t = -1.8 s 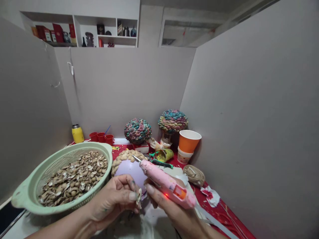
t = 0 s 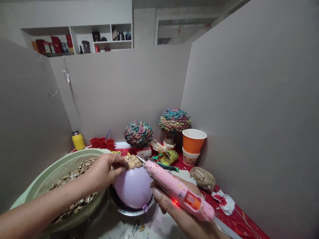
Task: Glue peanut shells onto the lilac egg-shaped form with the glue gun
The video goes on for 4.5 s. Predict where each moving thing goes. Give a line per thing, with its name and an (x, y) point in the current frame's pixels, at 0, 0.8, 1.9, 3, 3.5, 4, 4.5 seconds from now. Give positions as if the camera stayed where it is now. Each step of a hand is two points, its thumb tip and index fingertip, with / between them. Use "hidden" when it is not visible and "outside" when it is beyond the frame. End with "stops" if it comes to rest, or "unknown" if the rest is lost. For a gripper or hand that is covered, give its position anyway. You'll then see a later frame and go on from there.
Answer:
pink hot glue gun: hidden (174, 191) (162, 201) hidden (170, 212) stops
peanut shell piece: (124, 170) (125, 176) (140, 215) (126, 188) (120, 181) stops
left hand: (122, 170)/(130, 171) (120, 178)/(125, 179) (141, 213)/(142, 218) (126, 190)/(127, 185) (122, 184)/(121, 180) stops

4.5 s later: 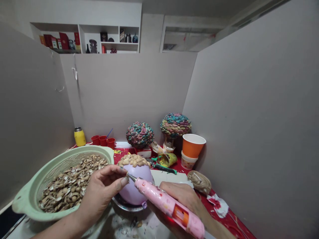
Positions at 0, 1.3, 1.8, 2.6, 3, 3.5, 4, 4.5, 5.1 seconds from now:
pink hot glue gun: (168, 206) (166, 201) (166, 202) (165, 203) (166, 203) (164, 204) (162, 204) stops
left hand: (129, 179)/(126, 175) (126, 177)/(125, 173) (125, 176)/(124, 172) (124, 173)/(122, 169) (125, 174)/(122, 170) (127, 176)/(123, 171) (125, 173)/(122, 170) stops
right hand: (150, 199)/(165, 209) (151, 199)/(168, 209) (152, 197)/(169, 209) (155, 199)/(171, 210) (154, 198)/(168, 208) (153, 201)/(164, 209) (152, 203)/(163, 208) (152, 202)/(162, 208) (151, 205)/(157, 207)

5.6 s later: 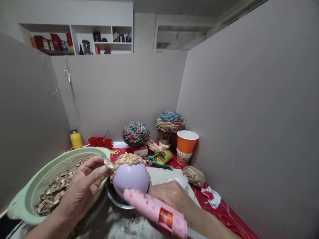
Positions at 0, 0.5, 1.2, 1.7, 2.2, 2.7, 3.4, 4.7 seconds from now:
pink hot glue gun: (155, 211) (119, 233) (126, 228) (126, 228) (126, 228) (126, 228) (126, 228) hidden
peanut shell piece: (108, 164) (118, 166) (126, 165) (126, 166) (126, 167) (125, 167) hidden hidden
left hand: (108, 165)/(106, 161) (119, 169)/(120, 170) (122, 167)/(126, 168) (124, 167)/(127, 168) (123, 167)/(126, 169) (125, 166)/(125, 172) (112, 148)/(107, 163) (123, 170)/(127, 151)
right hand: (145, 207)/(153, 212) outside (150, 221)/(147, 213) (140, 154)/(137, 151) (137, 158)/(133, 156) (134, 165)/(132, 157) (131, 169)/(132, 156) (133, 171)/(132, 158)

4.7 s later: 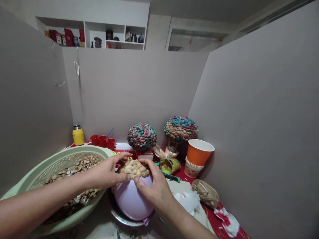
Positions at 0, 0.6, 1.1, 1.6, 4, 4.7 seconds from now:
pink hot glue gun: hidden hidden hidden hidden (210, 184) (165, 162)
left hand: (127, 177)/(132, 155) (125, 154)/(130, 150) unknown
right hand: (138, 179)/(138, 164) (138, 176)/(138, 162) (154, 165)/(149, 156) outside (196, 188)/(185, 182) (155, 164)/(152, 160)

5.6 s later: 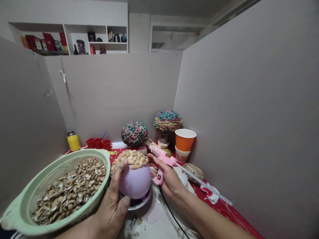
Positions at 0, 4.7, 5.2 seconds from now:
left hand: (125, 195)/(120, 165) (87, 176)/(89, 177) (87, 169)/(85, 169)

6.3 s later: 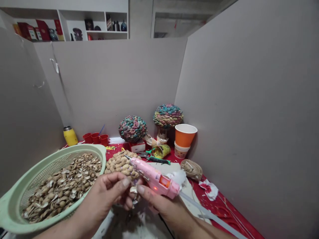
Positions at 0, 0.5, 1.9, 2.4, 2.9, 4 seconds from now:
pink hot glue gun: (155, 177) (155, 178) (150, 185) (148, 186) (149, 184) (163, 157)
peanut shell piece: (134, 190) (135, 193) (131, 190) (131, 188) (132, 187) (118, 173)
left hand: (133, 180)/(132, 191) (134, 188)/(132, 192) (130, 189)/(127, 188) (130, 188)/(127, 188) (130, 189)/(125, 189) (116, 178)/(120, 173)
right hand: (139, 185)/(136, 193) (138, 189)/(138, 191) (133, 191)/(133, 197) (130, 193)/(134, 197) (130, 192)/(128, 192) (151, 158)/(153, 171)

